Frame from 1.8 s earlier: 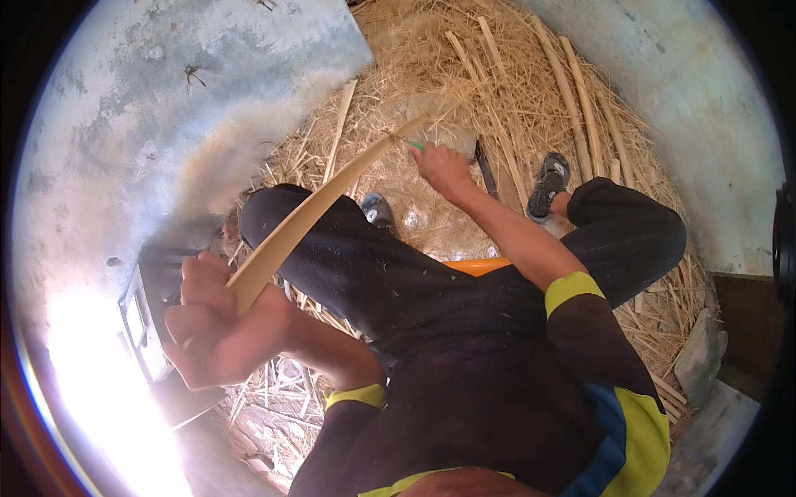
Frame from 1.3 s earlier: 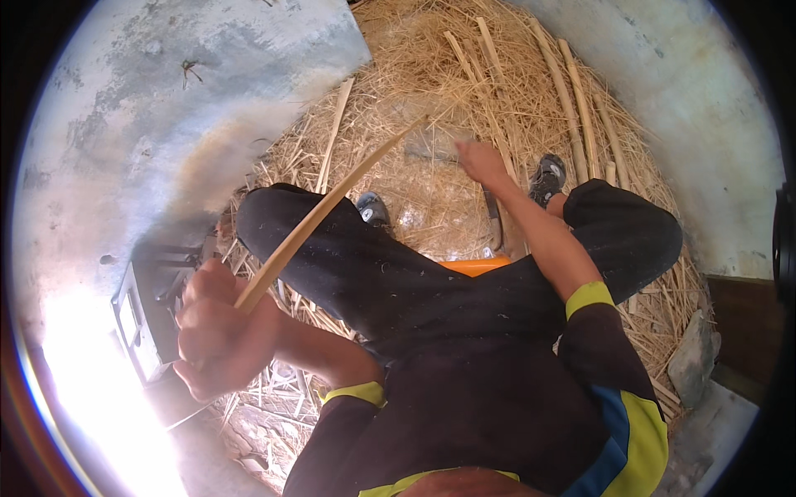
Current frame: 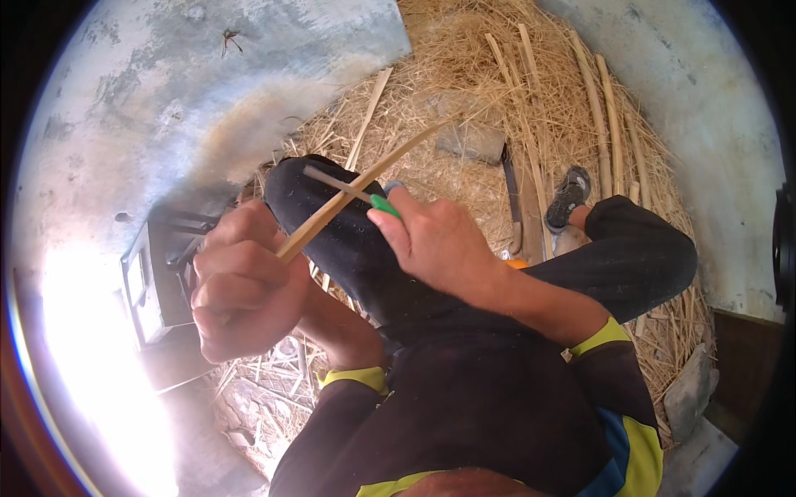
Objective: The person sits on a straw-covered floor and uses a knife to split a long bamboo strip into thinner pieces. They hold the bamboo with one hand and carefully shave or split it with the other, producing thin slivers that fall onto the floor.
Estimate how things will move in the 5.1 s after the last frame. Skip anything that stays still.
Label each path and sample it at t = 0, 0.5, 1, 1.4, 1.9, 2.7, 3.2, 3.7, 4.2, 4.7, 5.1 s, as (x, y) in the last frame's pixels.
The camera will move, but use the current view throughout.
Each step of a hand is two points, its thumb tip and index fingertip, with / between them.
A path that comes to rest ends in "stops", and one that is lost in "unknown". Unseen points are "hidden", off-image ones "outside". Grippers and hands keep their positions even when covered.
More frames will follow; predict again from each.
long flat bamboo strip: (351, 191) (355, 188) (352, 179) (350, 172) (353, 175) (341, 184) (342, 187) (352, 186) (363, 177) (374, 181) (370, 173)
green-handled knife: (369, 199) (387, 192) (394, 174) (399, 166) (402, 159) (346, 224) (329, 235) (369, 218) (396, 177) (385, 190) (422, 167)
left hand: (279, 277)/(252, 294) (255, 274)/(254, 298) (192, 284)/(232, 299) (176, 277)/(221, 291) (178, 281)/(220, 293) (190, 300)/(245, 289) (179, 299)/(243, 281) (183, 307)/(254, 292) (184, 299)/(250, 298) (193, 301)/(255, 303) (233, 263)/(245, 290)
right hand: (387, 205)/(407, 202) (404, 197)/(416, 200) (401, 181)/(413, 187) (404, 170)/(420, 181) (414, 165)/(431, 173) (371, 242)/(388, 234) (357, 260)/(382, 247) (387, 237)/(406, 230) (395, 209)/(413, 205) (404, 199)/(418, 197) (421, 183)/(433, 185)

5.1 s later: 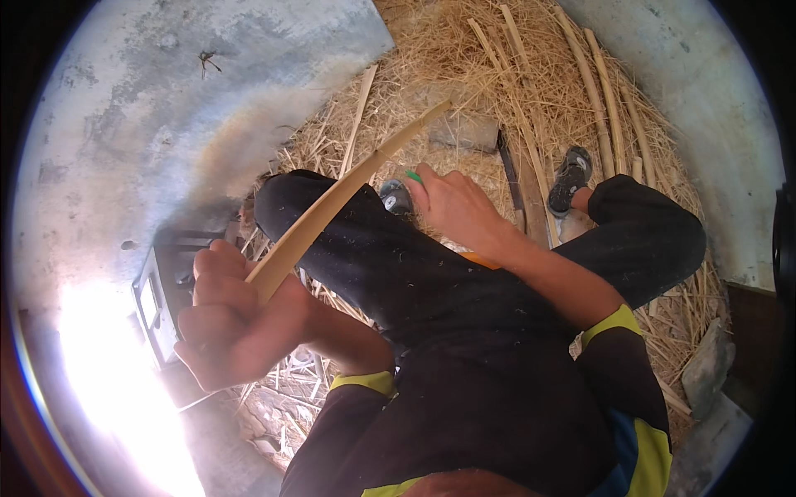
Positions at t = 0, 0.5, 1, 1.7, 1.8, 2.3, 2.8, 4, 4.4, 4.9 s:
long flat bamboo strip: (333, 200) (336, 197) (337, 194) (340, 184) (336, 188) (315, 214) (326, 232) (341, 209) (344, 191) (347, 192)
green-handled knife: (404, 171) (398, 165) (401, 160) (438, 135) (426, 139) (380, 155) (408, 186) (417, 159) (429, 146) (441, 138)
left hand: (214, 308)/(232, 326) (206, 308)/(233, 320) (191, 316)/(230, 329) (183, 317)/(226, 323) (182, 320)/(225, 323) (210, 331)/(239, 320) (229, 367)/(268, 340) (215, 355)/(247, 330) (260, 305)/(237, 319) (192, 322)/(226, 317)
right hand: (404, 188)/(419, 187) (406, 172)/(421, 175) (411, 167)/(423, 168) (431, 148)/(442, 145) (427, 148)/(440, 146) (391, 170)/(403, 168) (410, 205)/(424, 200) (420, 174)/(430, 167) (427, 153)/(436, 153) (442, 146)/(453, 143)

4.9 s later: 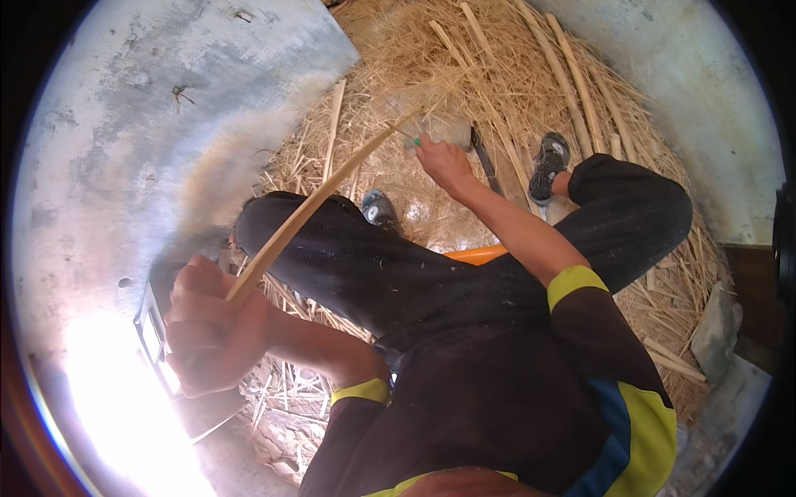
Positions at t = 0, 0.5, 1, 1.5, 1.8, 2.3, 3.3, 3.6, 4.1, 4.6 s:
long flat bamboo strip: (313, 203) (283, 241) (284, 245) (291, 238) (294, 233) (289, 223) (301, 204) stops
green-handled knife: (414, 140) (328, 218) (325, 215) (359, 189) (365, 185) (371, 176) (384, 157) (394, 149) (401, 141) (387, 142)
left hand: (180, 337)/(213, 332) (164, 371)/(220, 337) (169, 355)/(218, 339) (172, 354)/(222, 342) (175, 352)/(224, 343) (166, 337)/(207, 332) (176, 329)/(207, 333) (179, 321)/(207, 331) (173, 319)/(206, 334) (172, 324)/(209, 325)
right hand: (416, 149)/(427, 144) (344, 222)/(358, 205) (348, 223)/(362, 212) (368, 205)/(383, 193) (376, 192)/(390, 182) (374, 185)/(389, 177) (386, 165)/(398, 165) (391, 159)/(403, 160) (398, 147)/(409, 146) (389, 150)/(397, 149)

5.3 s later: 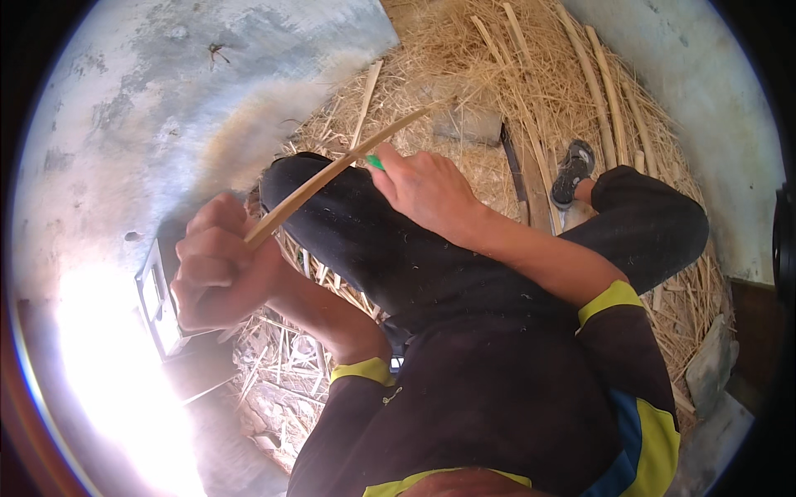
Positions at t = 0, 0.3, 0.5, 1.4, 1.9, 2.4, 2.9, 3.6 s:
long flat bamboo strip: (323, 178) (332, 167) (326, 161) (372, 146) (371, 148) (371, 147) (367, 149) (355, 147)
green-handled knife: (369, 159) (423, 160) (422, 149) (410, 155) (410, 151) (403, 157) (403, 149) (419, 125)
left hand: (188, 284)/(231, 277) (183, 277)/(228, 273) (162, 270)/(215, 271) (267, 214)/(257, 261) (219, 249)/(246, 279) (194, 264)/(245, 285) (189, 273)/(231, 290) (174, 266)/(214, 288)
right hand: (396, 167)/(405, 157) (431, 165)/(444, 167) (419, 165)/(430, 163) (409, 181)/(425, 171) (413, 163)/(427, 158) (412, 159)/(425, 156) (417, 152)/(427, 153) (413, 147)/(422, 144)

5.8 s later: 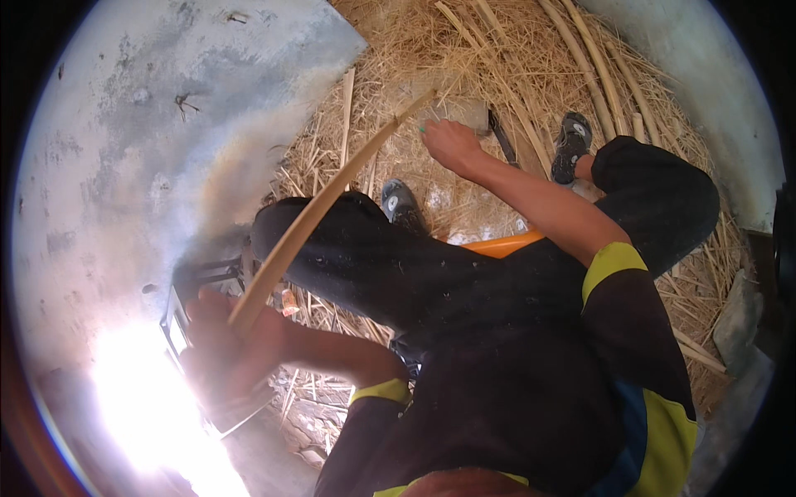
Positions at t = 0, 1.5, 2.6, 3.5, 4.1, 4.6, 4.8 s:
long flat bamboo strip: (318, 206) (307, 259) (196, 273) (330, 220) (361, 218) (354, 221) (358, 228)
green-handled knife: (420, 127) (347, 219) (383, 125) (405, 174) (388, 240) (382, 226) (432, 161)
left hand: (186, 356)/(223, 356) (198, 384)/(248, 364) (85, 244)/(165, 235) (209, 397)/(270, 376) (268, 448)/(320, 415) (257, 433)/(309, 406) (275, 444)/(322, 411)
right hand: (432, 140)/(435, 132) (365, 227)/(375, 210) (382, 137)/(393, 126) (406, 186)/(419, 178) (392, 248)/(413, 244) (384, 225)/(409, 221) (429, 163)/(447, 165)

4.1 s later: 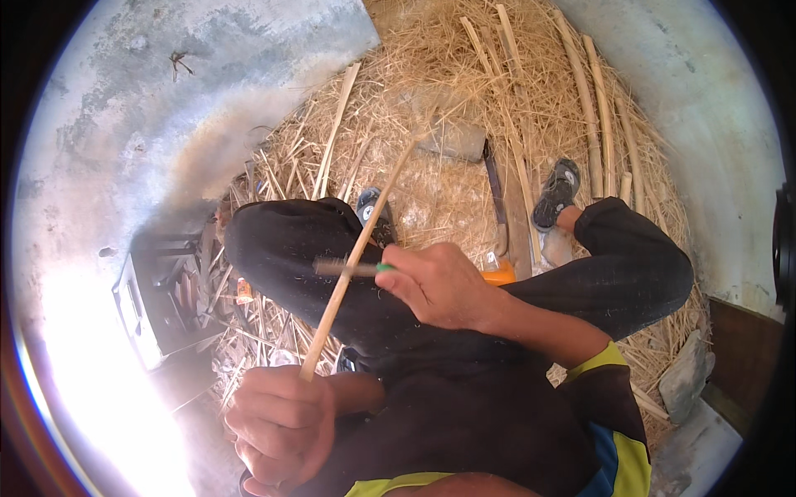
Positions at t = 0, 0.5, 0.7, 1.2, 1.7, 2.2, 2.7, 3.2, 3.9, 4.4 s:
long flat bamboo strip: (358, 250) (351, 255) (362, 272) (385, 299) (350, 331) (347, 304) (354, 305) (359, 278) (349, 274) (339, 253)
green-handled knife: (374, 268) (368, 249) (430, 186) (409, 273) (378, 237) (363, 304) (371, 259) (390, 219) (365, 225) (373, 206)
left hand: (253, 488)/(299, 453) (240, 474)/(286, 442) (261, 487)/(301, 449) outside/(348, 462) outside/(307, 451) (228, 462)/(280, 436) (244, 471)/(287, 436) (225, 461)/(275, 436) (215, 448)/(263, 429) (207, 432)/(250, 424)
right hand: (380, 280)/(398, 275) (371, 249)/(395, 247) (427, 188)/(443, 193) (414, 285)/(435, 287) (388, 238)/(404, 236) (371, 321)/(381, 302) (387, 275)/(409, 265) (398, 223)/(412, 213) (380, 233)/(398, 223) (379, 218)/(393, 211)

